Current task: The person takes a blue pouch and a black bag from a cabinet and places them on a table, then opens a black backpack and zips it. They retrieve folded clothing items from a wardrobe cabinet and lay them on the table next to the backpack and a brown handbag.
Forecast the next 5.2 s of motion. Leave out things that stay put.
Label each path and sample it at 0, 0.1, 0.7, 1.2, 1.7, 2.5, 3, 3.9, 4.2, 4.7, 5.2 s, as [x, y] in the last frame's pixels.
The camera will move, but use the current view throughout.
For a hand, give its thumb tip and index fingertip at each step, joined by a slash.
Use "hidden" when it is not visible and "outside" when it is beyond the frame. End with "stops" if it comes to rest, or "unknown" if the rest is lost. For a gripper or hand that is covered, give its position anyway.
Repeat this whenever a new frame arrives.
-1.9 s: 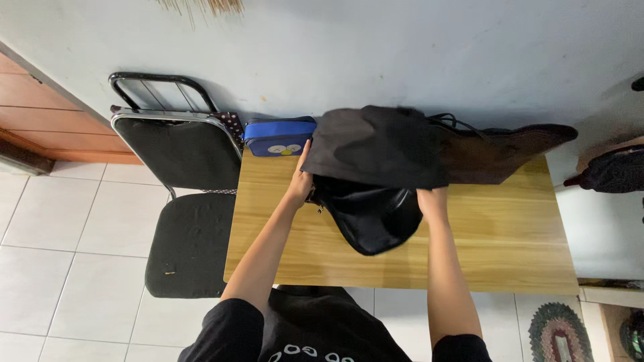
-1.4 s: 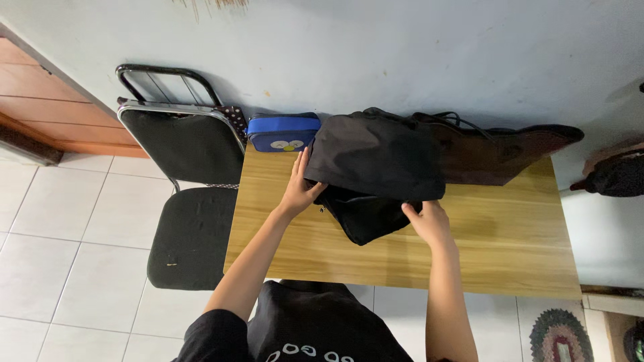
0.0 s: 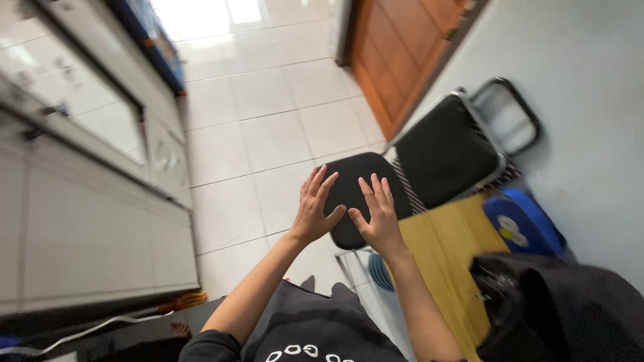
white mirrored wardrobe door: [72, 88] [72, 88] [72, 88] [72, 88] [72, 88] outside outside outside outside outside outside
left hand: [344, 209]/[337, 175] [319, 206]/[308, 172] [186, 192]/[157, 167] [86, 136]/[41, 119] [20, 100]/outside [50, 82]/[6, 62] [79, 55]/[43, 34] [121, 51]/[90, 33] [116, 46]/[88, 29] [102, 30]/[75, 12] [86, 5]/outside
right hand: [349, 211]/[361, 181] [322, 206]/[333, 174] [199, 184]/[192, 151] [97, 122]/[73, 90] outside [52, 29]/outside outside outside outside outside outside

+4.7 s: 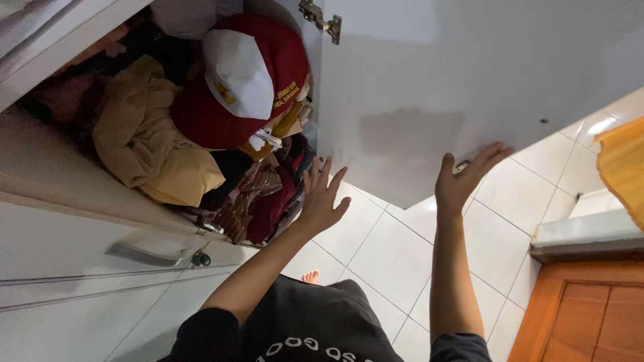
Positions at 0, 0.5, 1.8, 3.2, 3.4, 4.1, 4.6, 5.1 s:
left hand: [348, 199]/[344, 168] [358, 179]/[345, 149] [199, 150]/[128, 83] unknown
right hand: [449, 156]/[501, 143] [407, 150]/[428, 121] [244, 73]/outside unknown

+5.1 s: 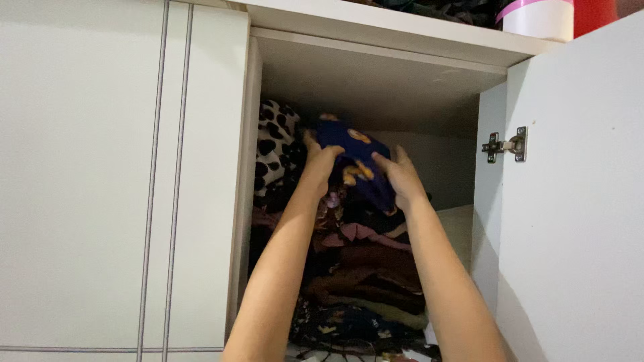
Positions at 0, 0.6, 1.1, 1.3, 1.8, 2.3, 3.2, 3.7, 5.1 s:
navy bear-print garment: [357, 161] [385, 177] [349, 245] [310, 274] outside outside hidden hidden hidden
left hand: [344, 145]/[323, 130] [366, 148]/[336, 135] [313, 227]/[302, 185] [266, 281]/[259, 212] outside/[107, 308] unknown
right hand: [376, 152]/[395, 146] [414, 172]/[429, 144] [390, 262]/[419, 198] [355, 297]/[384, 227] outside/[273, 286] outside unknown

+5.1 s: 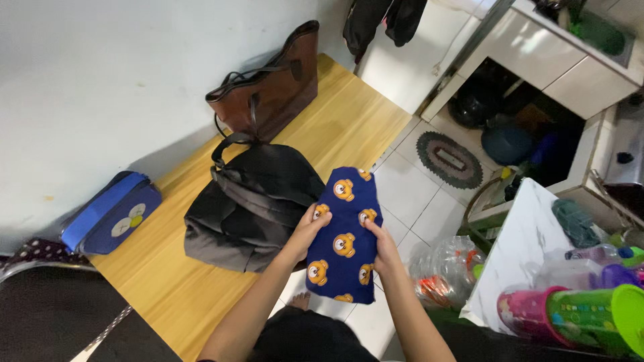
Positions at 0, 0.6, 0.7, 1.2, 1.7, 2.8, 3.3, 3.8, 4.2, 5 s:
navy bear-print garment: [343, 235] [366, 156] [364, 144] [352, 117] [350, 121] [345, 145] [345, 145] hidden hidden hidden
left hand: [330, 213]/[331, 205] [346, 172]/[338, 172] [345, 162]/[334, 158] [338, 129]/[313, 115] [346, 150]/[328, 133] [265, 250]/[231, 249] outside outside outside unknown
right hand: [366, 222]/[360, 213] [384, 150]/[378, 148] [382, 139]/[377, 137] [368, 128]/[380, 111] [363, 136]/[358, 113] [263, 245]/[238, 221] outside outside outside unknown

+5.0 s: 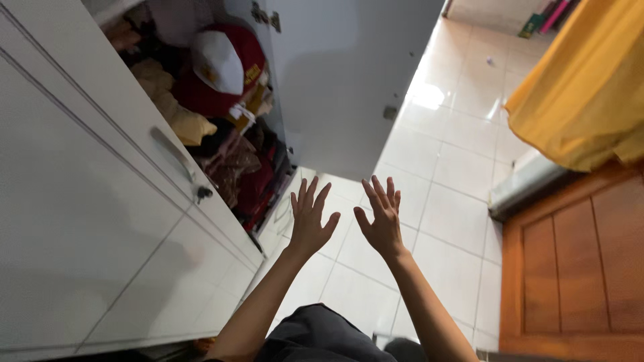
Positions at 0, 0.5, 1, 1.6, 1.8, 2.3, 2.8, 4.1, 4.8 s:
left hand: [339, 215]/[329, 185] [301, 148]/[287, 124] [279, 91]/[258, 65] [261, 7]/outside outside outside outside outside outside
right hand: [355, 208]/[364, 181] [313, 137]/[314, 111] [282, 72]/[276, 49] outside outside outside outside outside outside

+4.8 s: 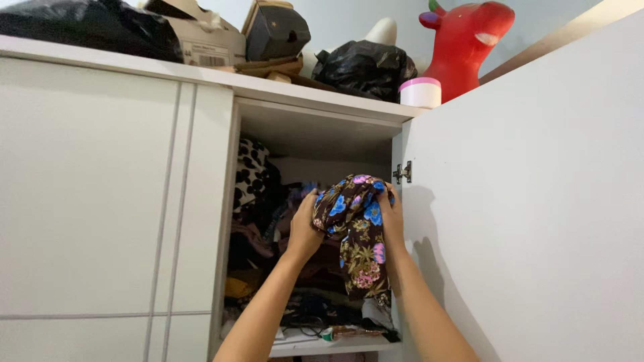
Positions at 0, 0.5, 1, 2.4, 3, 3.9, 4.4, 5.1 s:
brown floral garment: [355, 226] [330, 285] [242, 356] outside hidden hidden hidden hidden
left hand: [330, 210]/[320, 190] [287, 237]/[285, 229] [204, 317]/[199, 288] unknown
right hand: [381, 188]/[373, 185] [345, 226]/[345, 218] [270, 301]/[268, 295] outside unknown

